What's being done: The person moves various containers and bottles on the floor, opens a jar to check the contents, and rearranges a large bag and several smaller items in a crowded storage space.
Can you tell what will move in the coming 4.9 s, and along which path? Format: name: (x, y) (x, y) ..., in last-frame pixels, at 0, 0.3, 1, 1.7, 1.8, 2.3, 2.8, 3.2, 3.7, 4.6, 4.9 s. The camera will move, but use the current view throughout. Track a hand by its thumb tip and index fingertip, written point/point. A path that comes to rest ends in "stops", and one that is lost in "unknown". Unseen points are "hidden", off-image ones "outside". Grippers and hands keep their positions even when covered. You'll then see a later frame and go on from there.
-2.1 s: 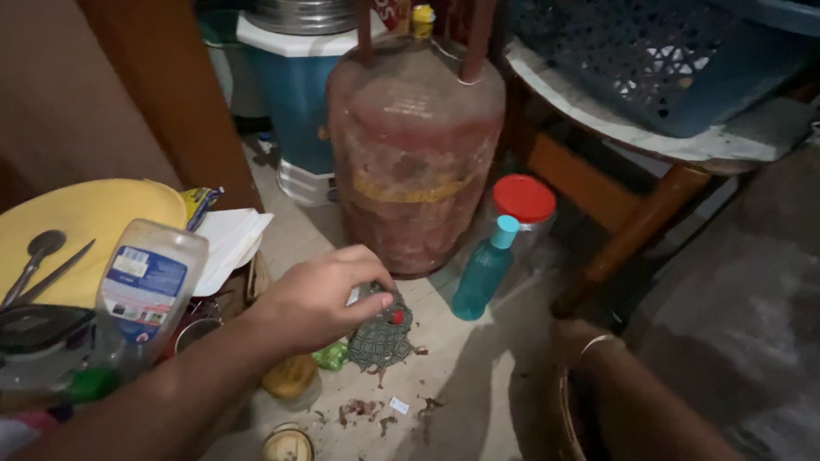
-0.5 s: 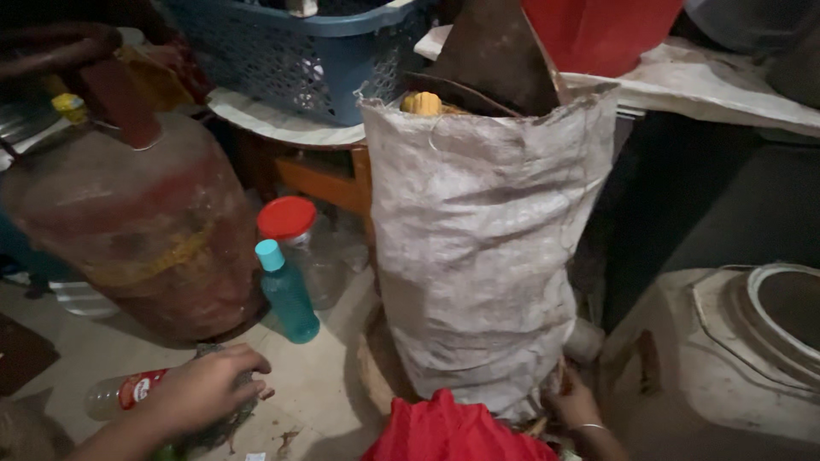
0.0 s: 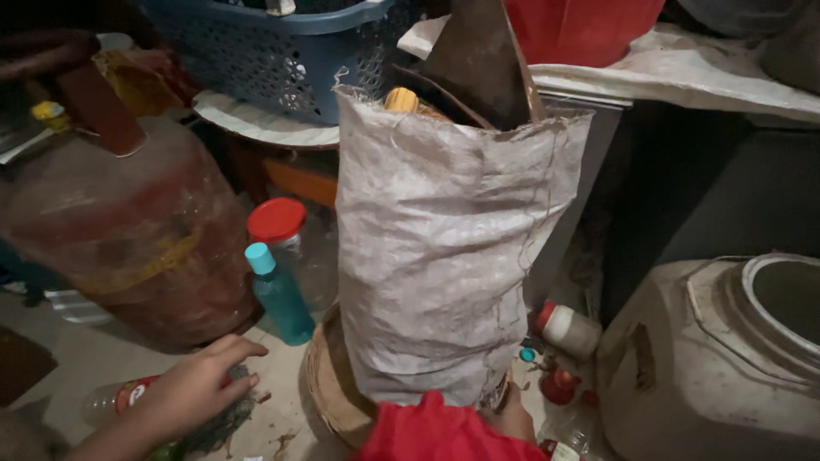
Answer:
white woven sack of scrap boards: (442, 250) (448, 251) (397, 240) (338, 235) (324, 237) (307, 235) (303, 240) (307, 241) (316, 240) (295, 254) (295, 254)
round wicker tray: (384, 384) (436, 372) stops
long metal rod: hidden hidden hidden (477, 280) (477, 280) (461, 285) (475, 323) (478, 336) (527, 371) (548, 350) (521, 159)
left hand: (259, 380)/(265, 349) (270, 366)/(277, 327) (444, 321)/(479, 251) (413, 292)/(418, 274) (410, 298)/(414, 279) (392, 317)/(404, 295) (385, 324)/(402, 298) (389, 325)/(397, 307) (398, 340)/(398, 320) (320, 379)/(344, 338) (202, 224)/(205, 194)
right hand: (486, 403)/(506, 380) (554, 320)/(546, 311) (458, 305)/(475, 270) (431, 330)/(430, 319) (467, 317)/(464, 312) (481, 321)/(479, 306) (498, 364)/(499, 361) (512, 372)/(511, 373) (570, 360)/(557, 351) (585, 320)/(588, 324) (702, 101)/(678, 114)

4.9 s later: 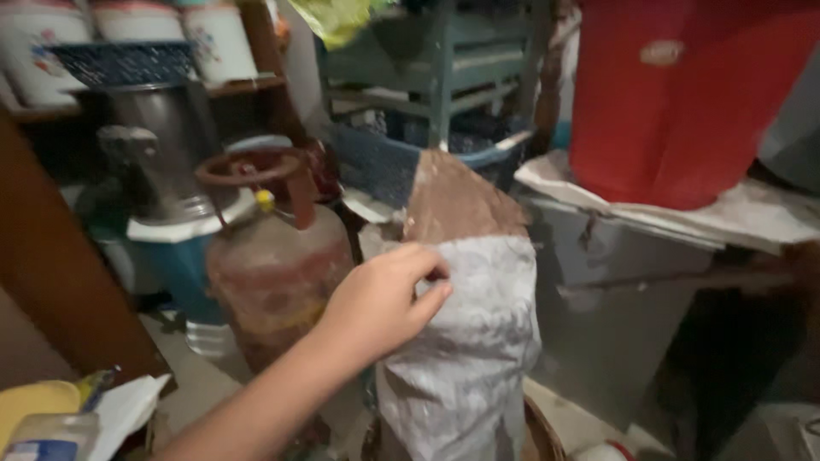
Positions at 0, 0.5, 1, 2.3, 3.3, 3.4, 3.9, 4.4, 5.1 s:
white woven sack of scrap boards: (461, 327) (458, 334) (461, 342) (457, 366) (511, 333) stops
long metal rod: (628, 282) (477, 182) hidden hidden hidden hidden hidden hidden hidden
clear plastic bottle with red label: hidden hidden hidden hidden outside outside outside (460, 367) (229, 379)
left hand: (448, 297)/(443, 280) (423, 278)/(425, 270) (418, 309)/(438, 295) (415, 291)/(409, 289) (456, 370)/(461, 338) (448, 375)/(453, 344) (445, 371)/(447, 342) (390, 321)/(382, 279) (251, 435)/(278, 404)
right hand: (767, 263)/(751, 268) (514, 95)/(513, 111) (397, 237)/(413, 228) (421, 268)/(413, 256) outside outside outside (473, 416)/(477, 331) (407, 410)/(408, 387)

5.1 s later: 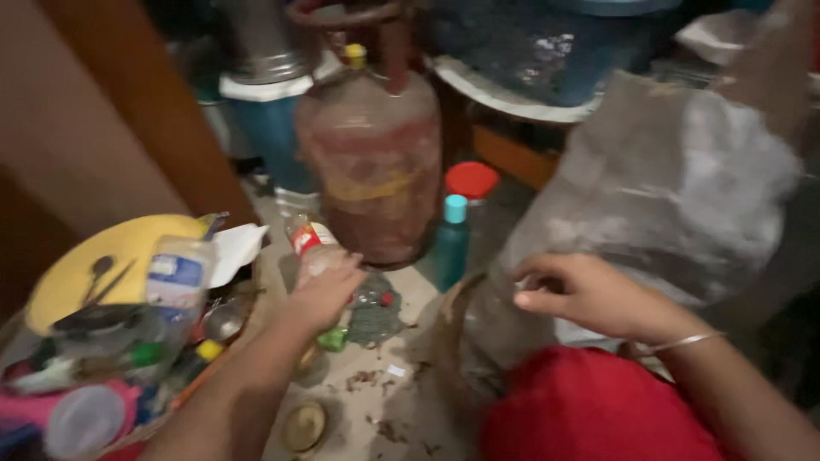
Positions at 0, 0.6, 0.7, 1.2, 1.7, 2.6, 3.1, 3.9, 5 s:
clear plastic bottle with red label: (315, 246) (375, 284) stops
small red metal cup: (721, 451) (721, 451) (721, 451) outside (714, 357) (313, 259) (171, 279) (18, 341) hidden
left hand: (339, 298)/(364, 275) (454, 307)/(456, 275) (460, 315)/(464, 280) (475, 321)/(480, 290) (533, 319)/(539, 273) (319, 271)/(301, 264) (175, 296)/(152, 275) (9, 342)/outside (410, 236)/(404, 220)
right hand: (519, 297)/(515, 276) outside outside/(746, 453) outside/(699, 457) (732, 373)/(730, 345) (531, 284)/(532, 284) (482, 270)/(482, 266) (440, 287)/(447, 280) (617, 353)/(618, 358)

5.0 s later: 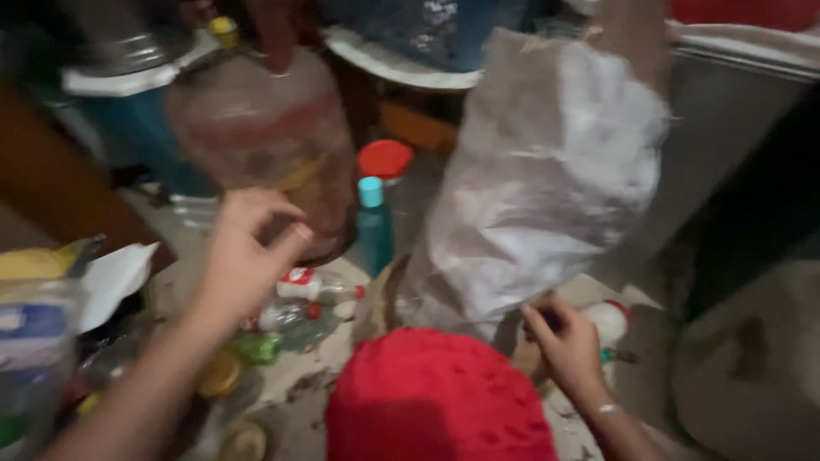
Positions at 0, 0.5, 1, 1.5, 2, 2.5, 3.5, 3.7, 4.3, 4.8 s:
white woven sack of scrap boards: (538, 186) (538, 186) (538, 186) (538, 186) (538, 186) (538, 186) (538, 186) (538, 186) (538, 186) (528, 210)
dark flat blade: (594, 359) (594, 359) (594, 359) (594, 359) (587, 354) (605, 376) outside outside hidden hidden
small teal bottle cap: (606, 355) (606, 355) hidden hidden hidden hidden outside hidden hidden hidden
left hand: (294, 232)/(284, 214) (397, 280)/(390, 264) (371, 299)/(364, 283) (372, 301)/(362, 285) (367, 305)/(358, 289) (384, 305)/(379, 286) (376, 309)/(377, 282) (365, 313)/(366, 285) (365, 326)/(366, 295) (378, 332)/(378, 300)
right hand: (530, 311)/(532, 316) (614, 390)/(623, 380) (582, 385)/(590, 370) (607, 371)/(600, 370) (567, 365)/(586, 368) (599, 382)/(584, 396) outside outside/(606, 9) (612, 48)/(618, 29) (559, 5)/outside

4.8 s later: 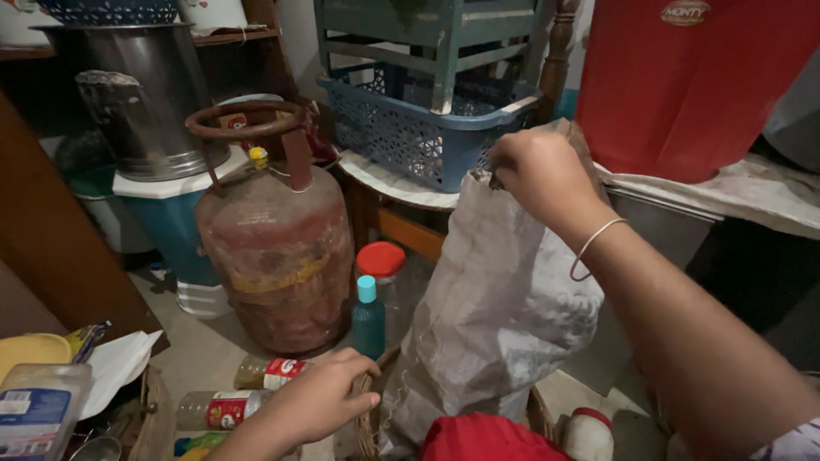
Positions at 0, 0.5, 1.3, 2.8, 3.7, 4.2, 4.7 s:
white woven sack of scrap boards: (500, 301) (507, 307) (503, 309) (497, 306) (498, 284) stops
white plastic jar: (588, 439) (588, 439) (588, 439) (580, 441) (569, 449) (580, 414) (599, 355)
red jar lid: (589, 416) (589, 416) (589, 416) (586, 415) (587, 439) (605, 384) (633, 300)
left hand: (375, 401)/(376, 374) (375, 410)/(376, 382) (492, 261)/(488, 200) (479, 215)/(478, 181) (413, 299)/(404, 281) (337, 329)/(337, 323) (351, 363)/(353, 342)
right hand: (507, 167)/(501, 157) (516, 190)/(527, 185) (532, 184)/(535, 173) (581, 418)/(607, 423) (574, 440)/(614, 434) unknown

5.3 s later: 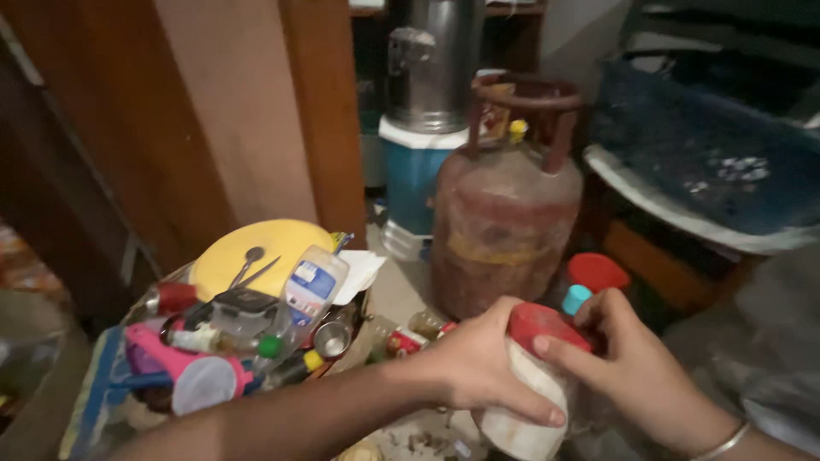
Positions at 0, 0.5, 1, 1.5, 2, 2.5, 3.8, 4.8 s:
white plastic jar: (528, 403) (471, 361) (469, 393) (483, 383) (496, 378) (482, 412) (513, 375) (514, 375)
red jar lid: (548, 332) (495, 349) (494, 380) (509, 376) (526, 374) (525, 394) (573, 365) (577, 355)
left hand: (550, 419)/(529, 319) (478, 407)/(472, 297) (462, 432)/(477, 343) (482, 413)/(498, 327) (494, 422)/(514, 328) (477, 436)/(526, 368) (497, 413)/(527, 315) (503, 412)/(531, 315)
right hand: (542, 340)/(570, 319) (484, 386)/(488, 306) (508, 415)/(463, 348) (512, 422)/(490, 333) (558, 401)/(515, 366) (569, 449)/(509, 387) (585, 408)/(550, 330) (593, 401)/(561, 321)

